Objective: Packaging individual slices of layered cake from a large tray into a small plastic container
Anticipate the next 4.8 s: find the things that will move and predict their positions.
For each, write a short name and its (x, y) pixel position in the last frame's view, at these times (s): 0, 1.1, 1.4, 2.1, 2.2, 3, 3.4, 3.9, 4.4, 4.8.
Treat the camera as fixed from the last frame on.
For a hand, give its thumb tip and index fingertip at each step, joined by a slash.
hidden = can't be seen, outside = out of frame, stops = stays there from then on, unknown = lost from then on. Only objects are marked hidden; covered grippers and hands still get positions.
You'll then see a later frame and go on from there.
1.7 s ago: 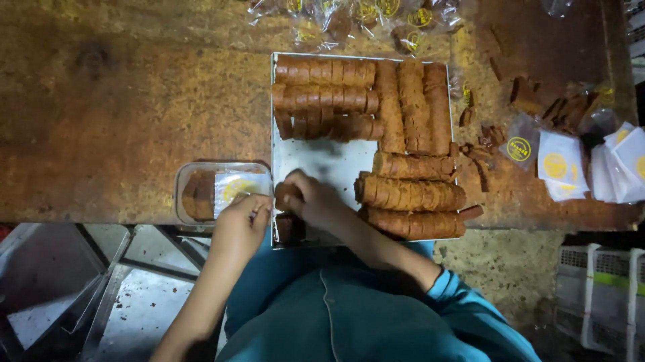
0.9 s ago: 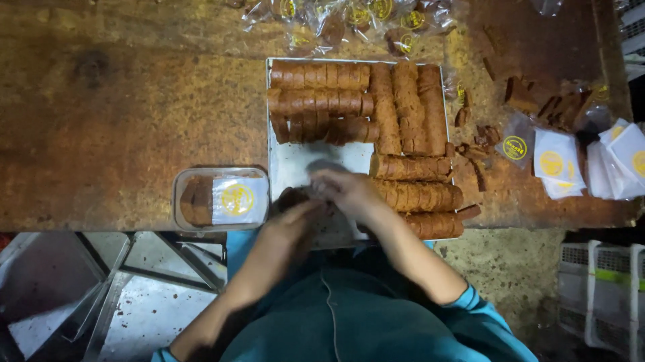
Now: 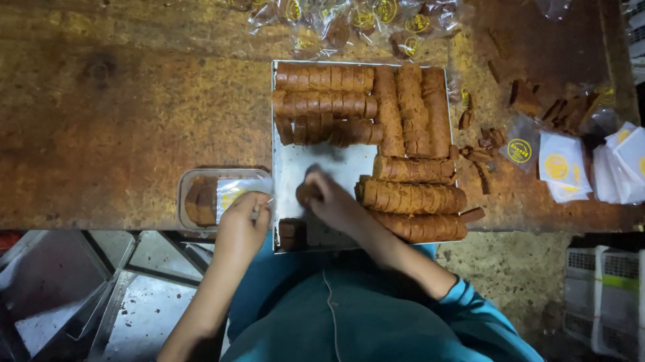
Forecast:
round brown cake slice: (307, 194) (321, 196) (327, 205) hidden hidden hidden hidden hidden hidden hidden
round brown cake slice: hidden hidden hidden (295, 223) (299, 214) (317, 200) (350, 159) hidden hidden hidden
round brown cake slice: hidden hidden hidden hidden hidden hidden (294, 239) (297, 193) (334, 214) hidden
clear bag with yellow logo: (240, 197) (306, 166) (325, 197) hidden hidden hidden hidden hidden hidden hidden
clear bag with yellow logo: hidden (239, 200) (239, 200) (241, 192) (241, 192) (305, 185) (351, 160) hidden hidden hidden
clear bag with yellow logo: hidden hidden hidden hidden hidden (240, 199) (241, 198) (269, 197) (327, 201) hidden
left hand: (268, 208)/(270, 202) (314, 206)/(320, 189) (335, 228)/(337, 210) (268, 213)/(268, 207) (270, 207)/(272, 202) (315, 229)/(325, 208) (280, 212)/(274, 216) (282, 220)/(293, 186) (319, 237)/(336, 224) (270, 210)/(267, 209)
right hand: (308, 201)/(305, 190) (315, 205)/(325, 180) (303, 184)/(306, 174) (299, 233)/(288, 215) (307, 215)/(303, 187) (319, 180)/(311, 159) (344, 178)/(338, 139) (289, 205)/(303, 173) (337, 212)/(323, 200) (366, 202)/(350, 179)

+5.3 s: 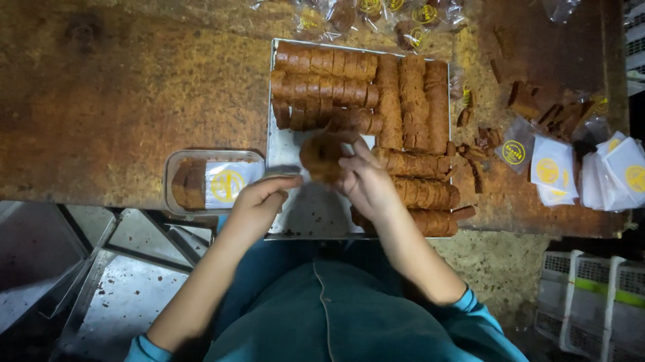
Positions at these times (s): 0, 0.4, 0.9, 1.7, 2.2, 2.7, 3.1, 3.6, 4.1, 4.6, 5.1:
round brown cake slice: (324, 156) (307, 184) (311, 160) hidden hidden hidden hidden hidden hidden hidden hidden
round brown cake slice: hidden hidden hidden (347, 167) (324, 186) hidden hidden hidden hidden hidden hidden
round brown cake slice: hidden hidden hidden hidden (357, 152) (352, 154) (350, 159) (315, 181) (311, 198) hidden hidden
round brown cake slice: hidden hidden hidden hidden hidden (354, 186) (354, 186) (354, 186) (354, 186) (354, 186) (313, 190)
clear bag with yellow logo: (280, 176) (263, 147) (314, 164) hidden hidden hidden hidden hidden hidden hidden hidden
clear bag with yellow logo: hidden hidden (235, 182) (238, 177) (316, 171) hidden hidden hidden hidden hidden hidden
clear bag with yellow logo: hidden hidden hidden hidden (232, 182) (234, 180) (245, 177) (287, 158) (292, 192) hidden hidden
clear bag with yellow logo: hidden hidden hidden hidden hidden hidden hidden hidden (233, 184) (235, 181) (286, 192)
left hand: (279, 194)/(300, 183) (297, 185)/(306, 156) (324, 208)/(331, 180) (266, 197)/(274, 178) (311, 211)/(330, 190) (259, 197)/(257, 197) (252, 197)/(254, 163) (296, 198)/(305, 168) (315, 213)/(326, 198) (265, 198)/(259, 196) (293, 213)/(304, 178)
right hand: (341, 158)/(338, 134) (306, 191)/(302, 171) (359, 164)/(337, 169) (340, 175)/(356, 144) (317, 191)/(310, 161) (350, 164)/(360, 150) (345, 169)/(354, 152) (306, 198)/(303, 174) (302, 202)/(290, 178) (356, 159)/(351, 146) (306, 199)/(320, 177)

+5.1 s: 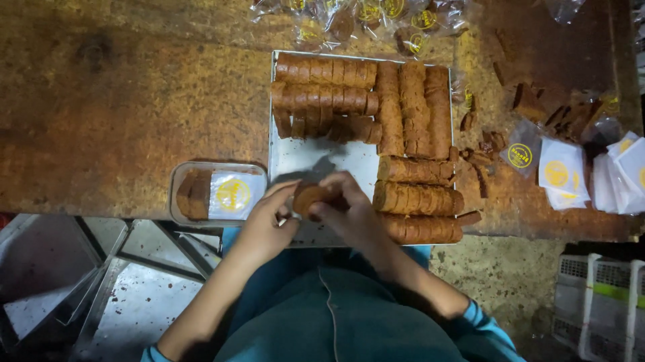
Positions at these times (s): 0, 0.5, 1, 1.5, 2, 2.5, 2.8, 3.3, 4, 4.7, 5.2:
sliced brown cake roll: (420, 229) (420, 229) (409, 226) (385, 227) (310, 226) (308, 225) (306, 224) stops
round brown cake slice: (311, 199) (344, 187) hidden hidden hidden hidden hidden hidden hidden hidden hidden
round brown cake slice: hidden hidden hidden hidden hidden (344, 206) (340, 216) (338, 178) hidden hidden hidden
round brown cake slice: hidden hidden hidden hidden hidden hidden hidden hidden (357, 230) (334, 200) hidden
clear bag with yellow logo: (285, 201) (338, 185) hidden hidden hidden hidden hidden hidden hidden hidden hidden
clear bag with yellow logo: hidden (237, 195) (234, 191) (237, 189) (240, 187) (321, 190) (306, 170) (326, 173) hidden hidden hidden
clear bag with yellow logo: hidden hidden hidden hidden hidden hidden hidden (230, 187) (233, 185) (327, 191) hidden
left hand: (293, 222)/(304, 187) (323, 241)/(342, 218) (258, 207)/(259, 207) (268, 202)/(266, 206) (278, 202)/(280, 191) (333, 212)/(342, 187) (328, 209)/(337, 193) (350, 228)/(353, 221) (256, 207)/(260, 198) (342, 238)/(356, 218) (261, 204)/(262, 200)
right hand: (305, 208)/(318, 186) (345, 216)/(336, 212) (455, 196)/(462, 178) (417, 250)/(434, 227) (357, 245)/(358, 221) (347, 226)/(352, 215) (331, 211)/(347, 182) (342, 190)/(347, 172) (360, 247)/(354, 219) (332, 201)/(327, 182) (348, 240)/(336, 212)

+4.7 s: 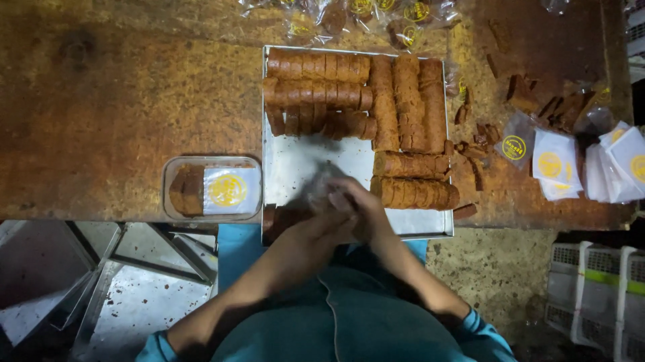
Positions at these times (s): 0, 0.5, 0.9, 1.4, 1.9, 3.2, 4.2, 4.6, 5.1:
round brown cake slice: hidden hidden (354, 206) (315, 190) hidden hidden hidden hidden hidden
round brown cake slice: hidden hidden hidden hidden hidden hidden (309, 217) (359, 163) hidden
clear bag with yellow logo: (230, 190) (235, 186) (266, 187) (313, 181) hidden hidden hidden hidden hidden
clear bag with yellow logo: hidden hidden hidden (234, 198) (233, 191) (341, 171) hidden hidden hidden
clear bag with yellow logo: hidden hidden hidden hidden hidden (234, 190) (305, 176) (351, 161) hidden
left hand: (341, 237)/(355, 217) (259, 204)/(259, 200) (270, 208)/(288, 191) (318, 220)/(331, 200) (275, 209)/(263, 210) (268, 218)/(265, 201) (293, 210)/(301, 177) (305, 196)/(325, 169) (260, 198)/(249, 184)
right hand: (330, 200)/(325, 181) (347, 238)/(334, 210) (352, 217)/(371, 197) (328, 217)/(329, 190) (325, 223)/(322, 174) (331, 185)/(334, 157) (306, 226)/(294, 201) (386, 158)/(376, 152) (331, 160)/(334, 155)

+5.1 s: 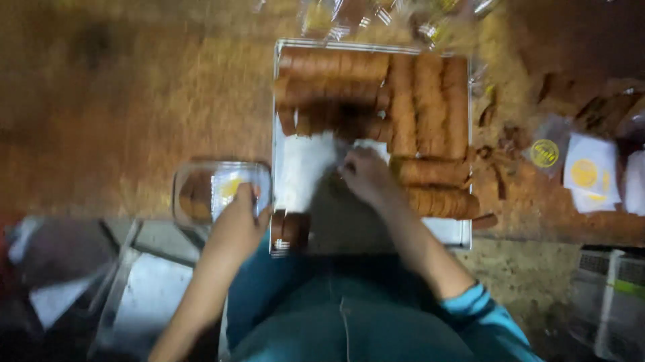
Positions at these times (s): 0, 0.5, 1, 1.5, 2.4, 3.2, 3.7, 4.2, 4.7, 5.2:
round brown cake slice: (341, 181) (328, 181) (332, 189) (298, 217) hidden hidden hidden hidden hidden hidden
round brown cake slice: hidden hidden hidden hidden (302, 228) (323, 205) hidden hidden hidden hidden
round brown cake slice: hidden hidden (288, 197) (288, 197) (288, 197) (288, 197) (288, 197) (288, 197) (291, 223) (314, 238)
clear bag with yellow logo: (238, 189) (243, 200) (273, 207) (283, 172) hidden hidden hidden hidden hidden hidden
clear bag with yellow logo: hidden hidden hidden (235, 204) (239, 195) (310, 196) hidden hidden hidden hidden
clear bag with yellow logo: hidden hidden hidden hidden hidden (239, 206) (239, 206) (238, 203) (238, 201) (302, 202)
left hand: (269, 212)/(257, 198) (270, 226)/(264, 220) (279, 225)/(297, 209) (279, 205)/(283, 173) (263, 209)/(266, 211) (302, 221)/(313, 185) (330, 257)/(348, 238) (265, 215)/(266, 217) (256, 216)/(258, 208) (294, 232)/(311, 205)
right hand: (342, 169)/(345, 164) (315, 211)/(318, 178) (335, 196)/(330, 176) (305, 226)/(285, 202) (327, 199)/(311, 178) (331, 215)/(334, 197) (339, 197)/(337, 181) (295, 191)/(300, 171) (286, 227)/(304, 219) (304, 234)/(300, 223)

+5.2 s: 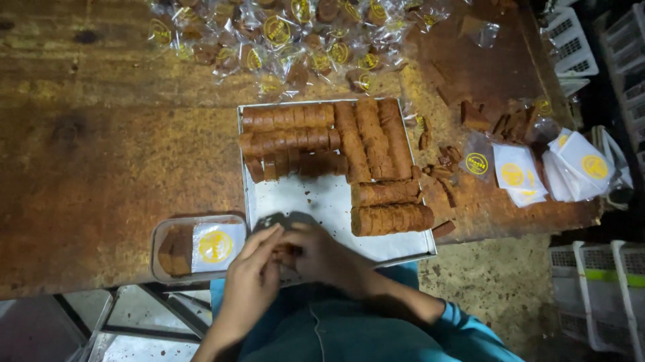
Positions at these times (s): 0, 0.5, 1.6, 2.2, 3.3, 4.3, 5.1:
round brown cake slice: (285, 251) (324, 238) hidden hidden hidden hidden hidden
round brown cake slice: hidden hidden (353, 229) (329, 221) (318, 222) (281, 238) (321, 200)
clear bag with yellow logo: (274, 227) (320, 223) hidden hidden hidden hidden hidden
clear bag with yellow logo: (217, 246) (217, 246) (213, 233) (272, 235) (249, 229) (264, 219) (320, 203)
left hand: (270, 258)/(283, 230) (286, 267)/(290, 254) (225, 252)/(228, 241) (277, 249)/(286, 233) (261, 237)/(255, 225) (274, 242)/(273, 215) (272, 252)/(274, 235)
right hand: (280, 258)/(275, 249) (349, 230)/(341, 235) (356, 234)/(357, 225) (332, 230)/(341, 210) (322, 231)/(328, 212) (292, 265)/(271, 243) (330, 218)/(321, 193)

